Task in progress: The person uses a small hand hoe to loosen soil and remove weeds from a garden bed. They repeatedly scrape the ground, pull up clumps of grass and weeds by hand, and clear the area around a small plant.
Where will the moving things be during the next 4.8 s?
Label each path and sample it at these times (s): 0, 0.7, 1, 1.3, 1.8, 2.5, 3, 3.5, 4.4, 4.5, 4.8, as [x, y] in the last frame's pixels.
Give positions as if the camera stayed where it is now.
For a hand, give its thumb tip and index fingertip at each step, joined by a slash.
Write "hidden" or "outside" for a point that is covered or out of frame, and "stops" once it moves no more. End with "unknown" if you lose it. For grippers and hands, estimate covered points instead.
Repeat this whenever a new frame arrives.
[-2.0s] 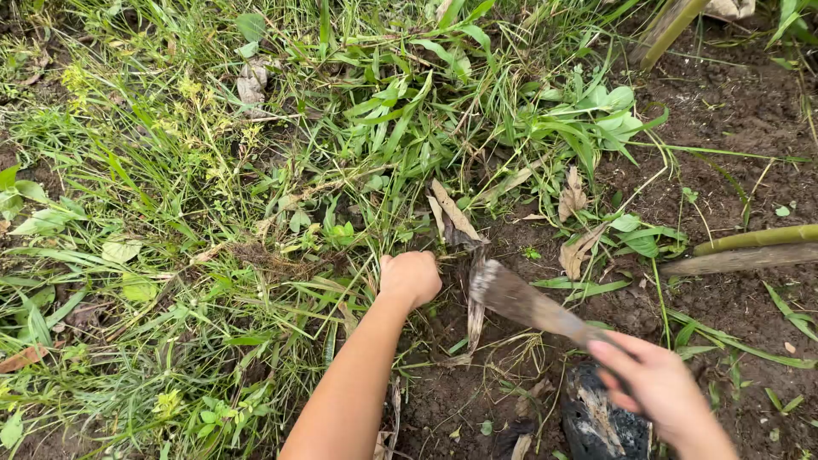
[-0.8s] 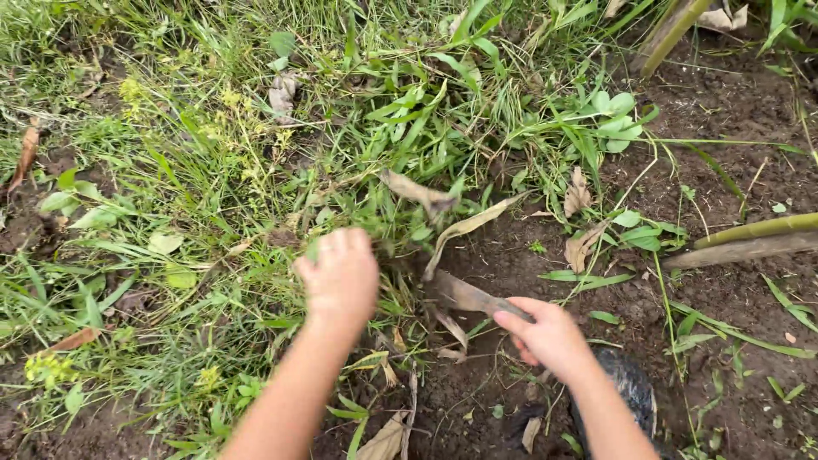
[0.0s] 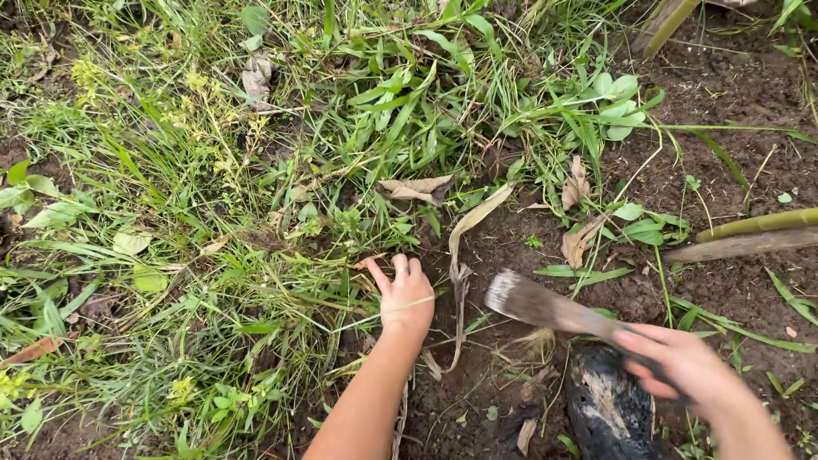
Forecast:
flat-bladed hand hoe: [569, 317] [532, 311] [519, 291] [571, 293] [534, 287] [519, 213] [504, 221] [509, 219] [474, 263] [454, 275] [495, 279]
long dry leaf strip: [456, 262] [456, 262] [456, 262] [456, 262] [456, 262] [456, 262] [456, 262] [462, 313] [401, 291] [395, 292] [395, 297]
tuft of grass and weeds: [351, 236] [349, 236] [351, 232] [349, 239] [348, 235] [346, 209] [368, 230] [335, 258] [313, 248] [301, 237] [314, 238]
left hand: [416, 292]/[411, 278] [399, 293]/[411, 283] [406, 286]/[407, 280] [401, 285]/[401, 278] [395, 287]/[393, 270] [405, 238]/[408, 217] [410, 264]/[404, 250] [372, 309]/[374, 302] [347, 317]/[344, 306] [352, 296]/[346, 271] [379, 299]/[367, 253]
right hand: [606, 329]/[598, 332] [574, 331]/[572, 321] [541, 304]/[537, 305] [606, 301]/[597, 294] [564, 293]/[557, 287] [537, 221]/[553, 210] [517, 230]/[544, 226] [523, 234]/[540, 231] [509, 266]/[508, 264] [484, 290]/[485, 282] [538, 290]/[535, 282]

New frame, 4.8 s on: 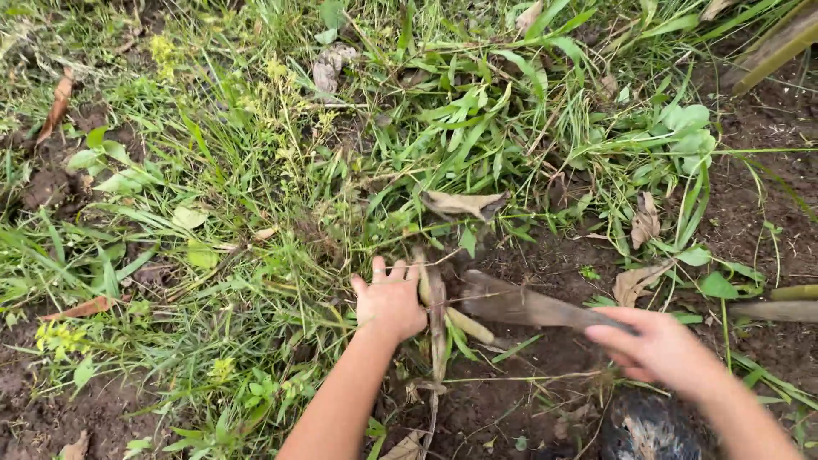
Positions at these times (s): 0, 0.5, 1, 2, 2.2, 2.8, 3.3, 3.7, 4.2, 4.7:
flat-bladed hand hoe: [543, 309] [509, 300] [549, 326] [534, 339] [607, 319] [529, 299] [507, 336] [519, 339] [479, 351] [532, 295]
long dry leaf strip: [438, 313] [419, 320] [451, 304] [437, 321] [430, 313] [354, 266] [419, 318] [385, 294] [384, 310] [333, 264]
tuft of grass and weeds: [364, 243] [349, 270] [335, 277] [367, 305] [368, 308] [316, 280] [344, 303] [339, 297] [327, 319] [267, 308]
left hand: [423, 313]/[414, 264] [377, 321]/[378, 317] [433, 339]/[414, 291] [433, 339]/[425, 352] [430, 332]/[429, 336] [349, 295]/[338, 285] [398, 328]/[394, 317] [367, 323]/[370, 320] [390, 330]/[370, 329] [325, 291]/[320, 289]
right hand: [592, 328]/[587, 318] [564, 335]/[565, 310] [599, 340]/[591, 333] [576, 348]/[567, 343] [637, 326]/[630, 321] [557, 303]/[556, 304] [547, 349]/[539, 347] [551, 351]/[543, 347] [506, 357]/[499, 352] [561, 307]/[557, 297]

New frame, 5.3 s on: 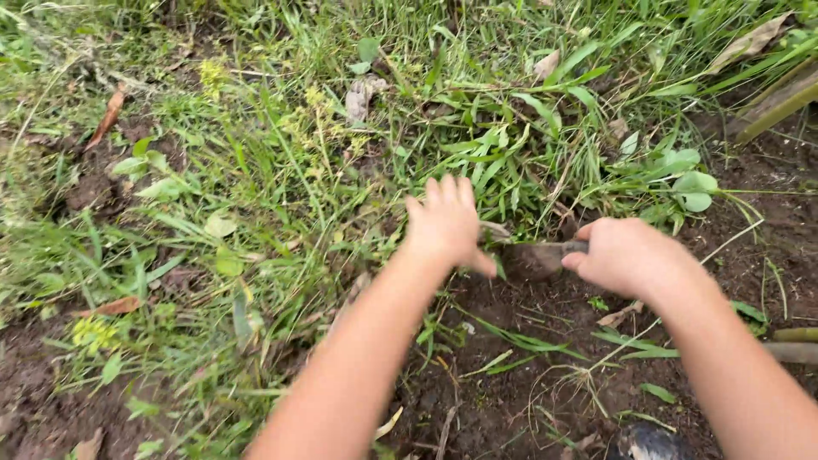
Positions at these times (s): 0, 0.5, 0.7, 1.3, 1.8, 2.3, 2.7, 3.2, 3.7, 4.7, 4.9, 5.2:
flat-bladed hand hoe: [550, 252] [546, 269] [603, 274] [795, 292] [506, 264] [265, 248] [695, 257] [747, 284] [789, 306] [756, 378] [747, 357] [808, 414]
curled dry brown leaf: [492, 231] [475, 254] [380, 223] [255, 286] [255, 286] [255, 286] hidden hidden hidden hidden hidden hidden
bunch of broad-leaved weeds: [511, 156] [506, 178] [496, 190] [496, 213] [446, 222] [158, 211] [321, 262] [321, 262] [321, 262] hidden hidden hidden
left hand: [489, 274]/[457, 179] [454, 271]/[451, 262] [350, 256]/[349, 247] [433, 244]/[417, 141] [380, 228]/[394, 210] [75, 226]/[86, 190] [448, 247]/[448, 242] [686, 273]/[715, 234] [649, 266]/[640, 258] [567, 211]/[546, 216] [541, 220]/[528, 198] [675, 284]/[689, 258]
right hand: [566, 264]/[579, 254] [561, 282]/[581, 279] [555, 294]/[557, 291] outside [510, 293]/[516, 282] [281, 279]/[287, 261] [727, 288]/[735, 272] [806, 280]/outside [808, 333]/outside [802, 436]/[777, 426] [773, 390]/[749, 384] outside

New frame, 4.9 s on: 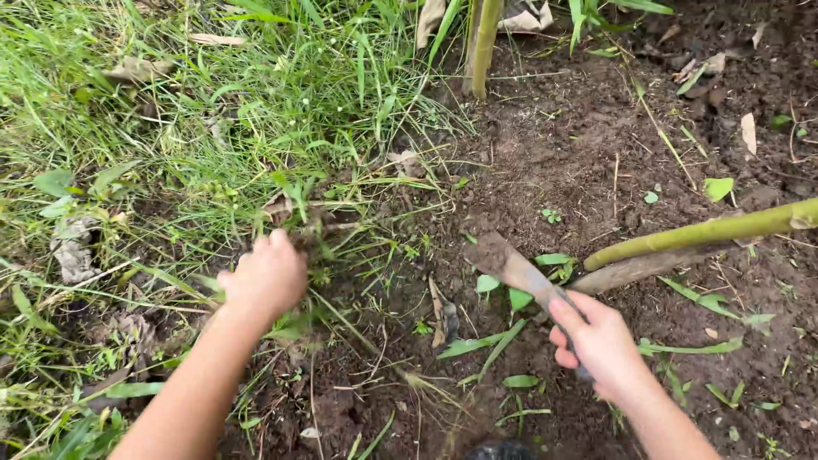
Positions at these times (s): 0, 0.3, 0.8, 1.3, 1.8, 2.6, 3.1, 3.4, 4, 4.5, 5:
flat-bladed hand hoe: [530, 281] [589, 305] [579, 325] [728, 384] [744, 399] [709, 385] [742, 297] outside [788, 272] [777, 384] [650, 396]
leafy vine weed: [519, 299] [519, 299] [519, 299] [601, 285] [602, 305] [603, 329] [618, 334] [626, 336] [634, 335] [585, 330] [585, 332]
left hand: [295, 255]/[278, 235] [446, 249]/[448, 217] [459, 272]/[452, 285] [562, 283]/[556, 282] [520, 284]/[516, 284] [588, 271]/[575, 275] [592, 261]/[583, 274] [592, 255]/[585, 268] [578, 257]/[578, 271] [516, 244]/[519, 263] [577, 269]/[568, 273]
right hand: [553, 304]/[544, 302] [639, 352]/[624, 339] [631, 389]/[627, 363] outside/[813, 436] outside [797, 444]/[786, 424] [796, 333]/[779, 321] outside/[808, 284] outside/[796, 286] outside outside/[708, 448]

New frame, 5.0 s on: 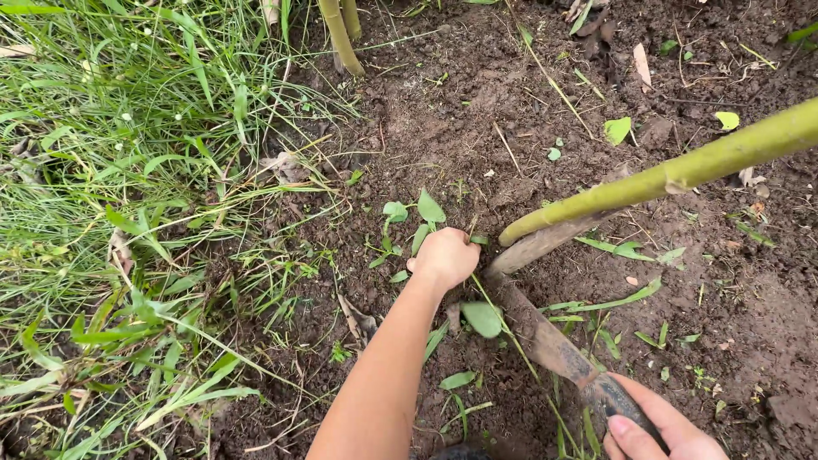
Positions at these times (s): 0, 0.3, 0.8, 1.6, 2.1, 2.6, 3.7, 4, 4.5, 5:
flat-bladed hand hoe: [560, 354] [560, 348] [501, 297] [571, 358] [536, 289] [525, 283] [553, 361] [551, 356] [538, 331] [453, 293]
leafy vine weed: [482, 317] [489, 309] [455, 300] [507, 280] [499, 287] [491, 285] [491, 295] [487, 292] [389, 291] [337, 309]
left hand: [471, 251]/[466, 255] [479, 253]/[470, 254] [438, 223]/[439, 228] [486, 224]/[487, 231] [486, 226]/[481, 238] [473, 225]/[466, 228] [497, 233]/[493, 230] [505, 228]/[495, 236] [370, 222]/[357, 229] [290, 264]/[278, 248]
right hand: [615, 426]/[612, 390] [603, 410]/[603, 372] [532, 373]/[535, 317] [612, 418]/[619, 377] [557, 356]/[581, 305] [562, 377]/[571, 317] [590, 423]/[593, 370] [591, 418]/[593, 365] [593, 406]/[596, 354] [499, 335]/[491, 315]

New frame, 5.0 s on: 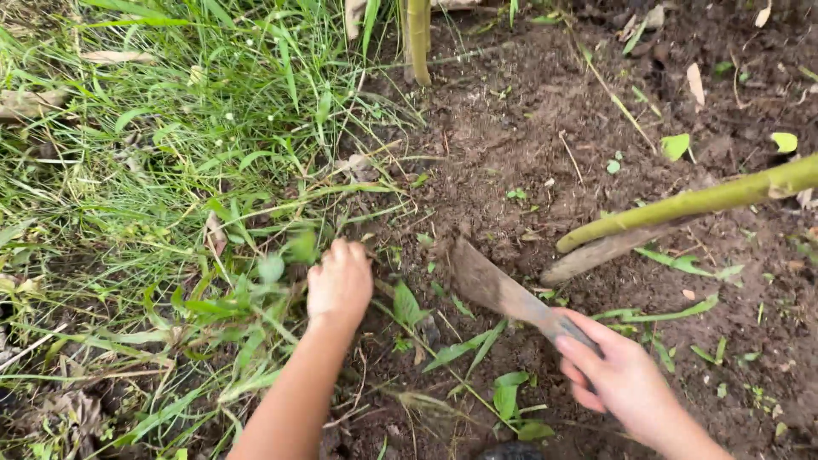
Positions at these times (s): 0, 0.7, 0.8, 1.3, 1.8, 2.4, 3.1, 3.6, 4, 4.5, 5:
flat-bladed hand hoe: [518, 302] [451, 284] [447, 282] [430, 298] [466, 297] [478, 346] [384, 349] [476, 330] [378, 362] [459, 315] [473, 325]
leafy vine weed: [405, 309] [411, 313] [413, 311] [395, 321] [307, 397] [352, 432] [200, 433] outside outside outside hidden
left hand: [363, 265]/[352, 249] [362, 260]/[359, 268] [360, 259]/[358, 264] [345, 265]/[348, 266] [250, 379]/[226, 369] [314, 363]/[305, 340] [134, 425]/[137, 390] [293, 388]/[288, 354] [280, 409]/[280, 396] [321, 431]/[307, 387] outside/[285, 458]
right hand: [566, 345]/[556, 327] [502, 310]/[489, 309] [477, 319]/[471, 309] [470, 334]/[470, 310] [507, 328]/[502, 313] [521, 354]/[511, 340] [424, 368]/[419, 347] [525, 348]/[517, 329] [414, 370]/[410, 353] [510, 331]/[495, 306] [523, 341]/[509, 319]

